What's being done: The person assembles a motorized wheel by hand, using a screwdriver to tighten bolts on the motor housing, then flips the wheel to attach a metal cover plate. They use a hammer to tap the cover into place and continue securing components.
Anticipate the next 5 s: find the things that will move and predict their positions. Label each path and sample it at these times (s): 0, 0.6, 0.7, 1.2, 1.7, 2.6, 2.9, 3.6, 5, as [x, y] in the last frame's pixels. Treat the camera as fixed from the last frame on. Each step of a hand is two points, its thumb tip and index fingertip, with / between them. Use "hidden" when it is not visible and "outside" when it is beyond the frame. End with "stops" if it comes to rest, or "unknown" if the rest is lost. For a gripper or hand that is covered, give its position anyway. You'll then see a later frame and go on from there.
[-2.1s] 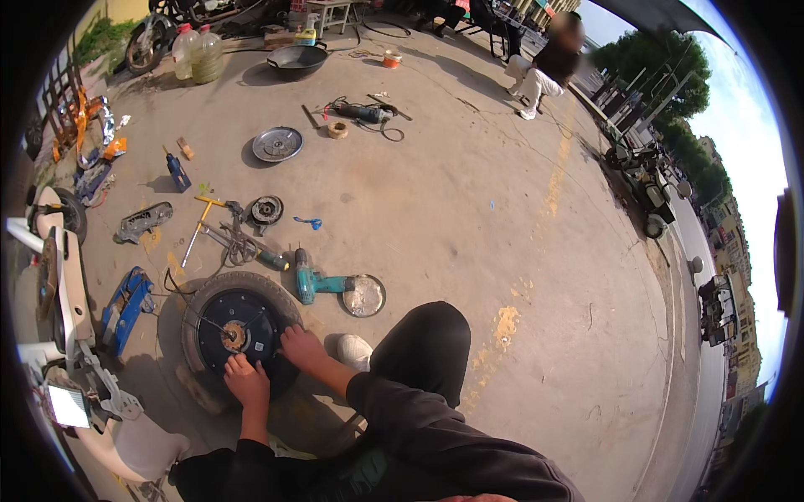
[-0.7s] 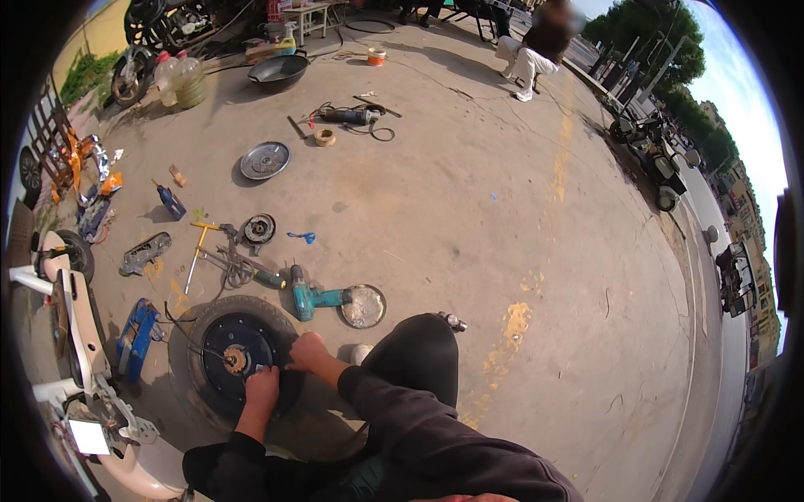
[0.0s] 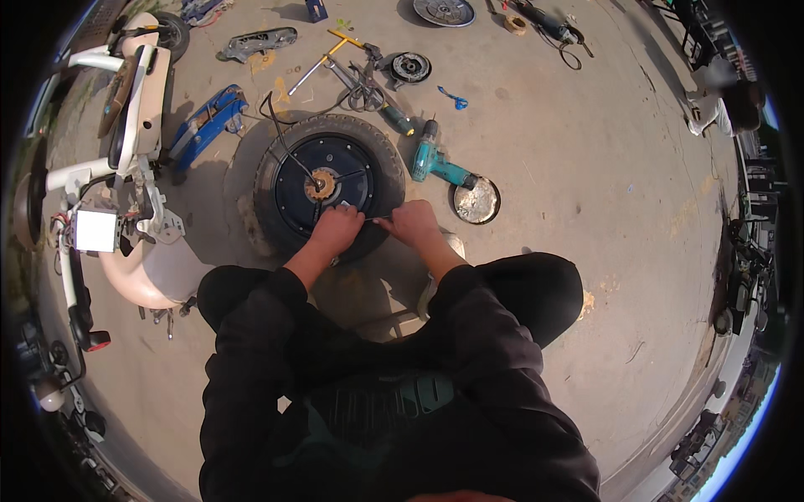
L-shaped metal hex key: [371, 220] [377, 224] [377, 225] [367, 220] [363, 213] [472, 115] [634, 37] [388, 188] [380, 189]
left hand: [352, 227]/[354, 221] [360, 226]/[358, 223] [360, 225]/[358, 222] [352, 218]/[351, 218] [349, 216]/[345, 215] [345, 225]/[344, 218] [339, 224]/[344, 220] [353, 213]/[353, 203] [371, 198]/[369, 197]
right hand: [373, 221]/[402, 226] [381, 229]/[407, 238] [380, 229]/[405, 241] [372, 223]/[394, 229] [371, 216]/[391, 217] [465, 124]/[461, 128] [627, 49]/[605, 38] [395, 187]/[398, 186] [388, 188]/[393, 174]

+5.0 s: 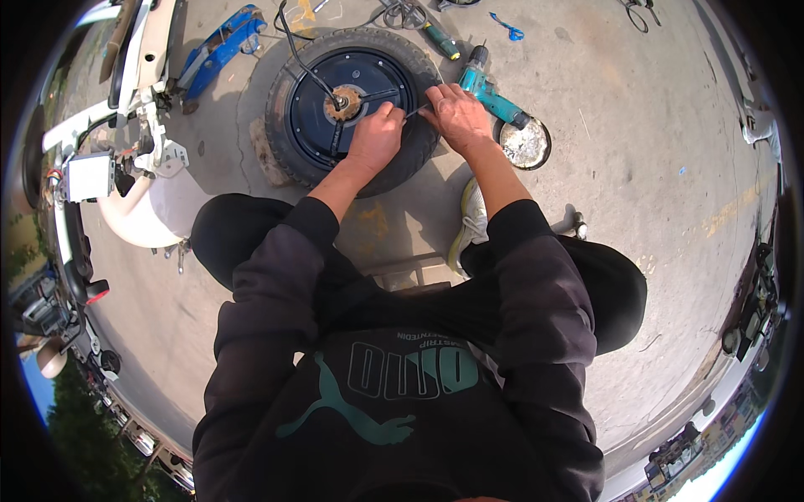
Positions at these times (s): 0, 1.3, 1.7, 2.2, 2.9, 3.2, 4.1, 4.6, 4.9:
L-shaped metal hex key: [413, 113] [430, 116] [431, 121] [425, 123] [416, 78] [409, 69] [414, 75] [414, 76] [410, 82]
left hand: [401, 122]/[400, 120] [409, 122]/[408, 118] [412, 122]/[409, 119] [406, 119]/[404, 118] [399, 89]/[394, 86] [396, 82]/[391, 78] [402, 86]/[395, 88] [397, 89]/[390, 89] [389, 87]/[383, 85]
right hand: [423, 112]/[431, 97] [431, 118]/[458, 121] [433, 125]/[456, 134] [430, 126]/[450, 135] [432, 72]/[431, 68] [424, 60]/[423, 56] [427, 67]/[430, 60] [433, 70]/[435, 66] [429, 78]/[435, 76]

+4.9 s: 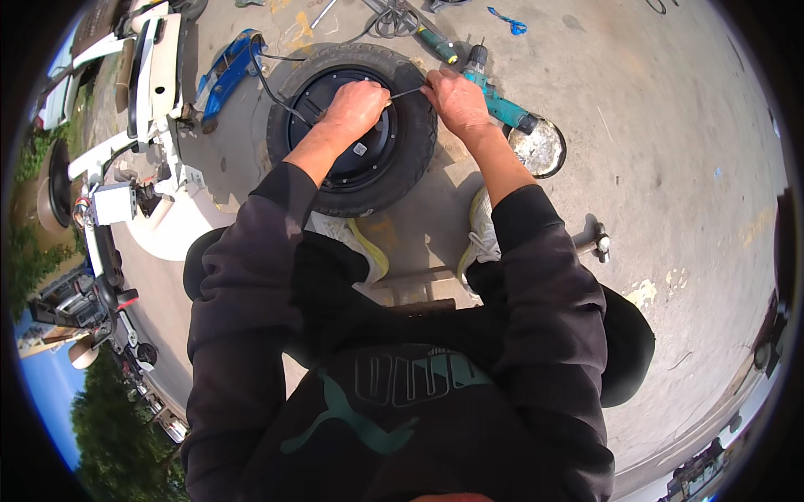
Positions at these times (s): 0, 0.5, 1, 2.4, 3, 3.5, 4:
L-shaped metal hex key: [406, 93] [411, 90] [417, 90] [428, 96] [382, 61] [381, 64] [373, 65]
left hand: [385, 101]/[380, 99] [387, 98]/[386, 99] [386, 99]/[387, 97] [393, 97]/[396, 91] [368, 74]/[366, 69] [370, 78]/[368, 74] [368, 83]/[364, 83]
right hand: [424, 87]/[432, 84] [425, 88]/[436, 79] [430, 82]/[447, 91] [446, 105]/[459, 107] [404, 51]/[399, 53] [398, 51]/[396, 52] [386, 57]/[387, 49]

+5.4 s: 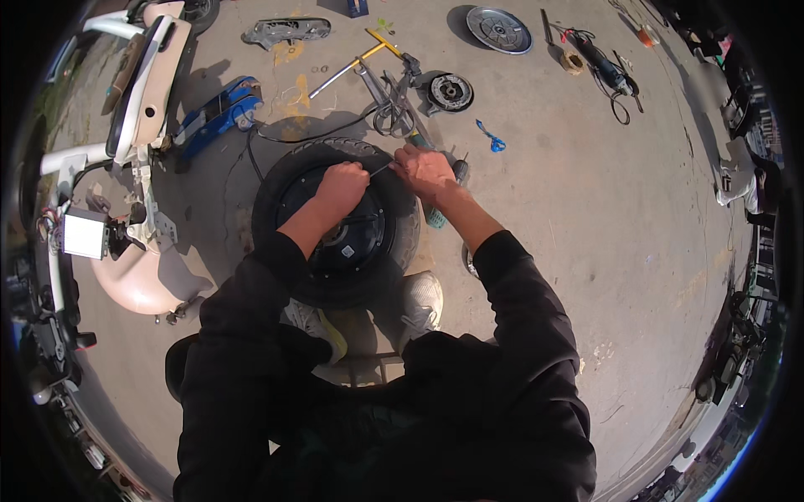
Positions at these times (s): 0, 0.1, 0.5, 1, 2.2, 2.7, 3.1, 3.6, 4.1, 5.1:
L-shaped metal hex key: [381, 169] [388, 166] [351, 148] [346, 151] [351, 158] [351, 155] [353, 159] [354, 158] [358, 163] [321, 166]
left hand: [365, 185]/[359, 184] [372, 182]/[365, 180] [338, 161]/[334, 160] [336, 167]/[332, 165] [337, 173]/[334, 171] [335, 170]/[332, 170] [332, 173]/[330, 171] [332, 174]/[334, 172] [332, 175]/[336, 172] [307, 178]/[306, 174]
right hand: [392, 166]/[400, 161] [403, 161]/[407, 157] [371, 136]/[373, 134] [364, 137]/[361, 134] [368, 149]/[370, 142] [361, 147]/[372, 140] [367, 155]/[378, 148] [369, 160]/[370, 149] [376, 166]/[376, 157] [344, 157]/[342, 153]

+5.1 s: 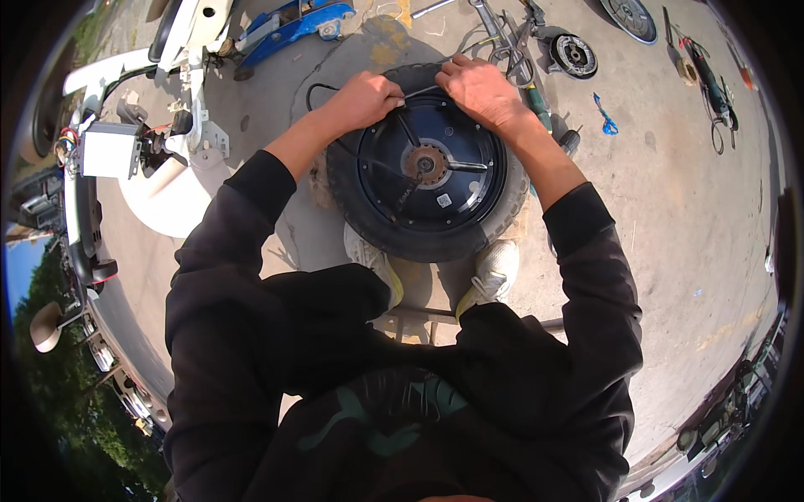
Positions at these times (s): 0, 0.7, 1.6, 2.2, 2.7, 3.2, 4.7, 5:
L-shaped metal hex key: [421, 92] [421, 97] [428, 101] [430, 101] [427, 100] [494, 79] [388, 195] [363, 133]
left hand: [400, 101]/[398, 97] [401, 108]/[397, 106] [393, 108]/[399, 103] [388, 103]/[401, 100] [395, 105]/[401, 97] [387, 147]/[410, 132] [373, 187]/[387, 185] [366, 151]/[365, 139]
right hand: [452, 88]/[449, 83] [454, 97]/[450, 89] [459, 105]/[448, 94] [461, 119]/[453, 110] [453, 102]/[451, 92] [502, 98]/[503, 92] [392, 224]/[401, 213] [415, 217]/[420, 202]

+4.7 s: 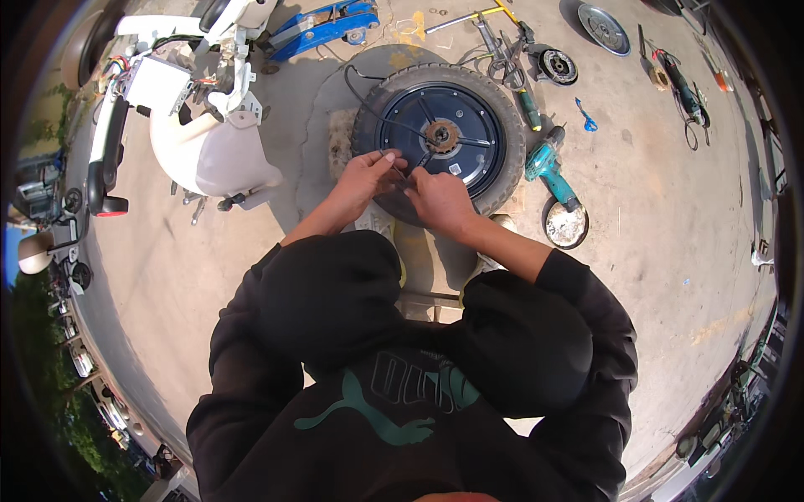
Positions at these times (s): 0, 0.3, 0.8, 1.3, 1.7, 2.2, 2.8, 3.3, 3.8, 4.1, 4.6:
L-shaped metal hex key: [402, 172] [382, 121] [392, 111] hidden hidden hidden hidden [387, 101] stops
left hand: [393, 156]/[403, 159] [385, 133]/[384, 125] [388, 111]/[387, 107] [388, 114]/[387, 110] [387, 118]/[391, 111] [389, 119]/[391, 110] [381, 106]/[380, 88] [384, 96]/[384, 86] [405, 69]/[406, 68] [441, 68]/[443, 62] [385, 76]/[361, 100]
right hand: [408, 191]/[416, 182] [427, 188]/[432, 175] [484, 152]/[497, 130] [485, 153]/[497, 131] unknown

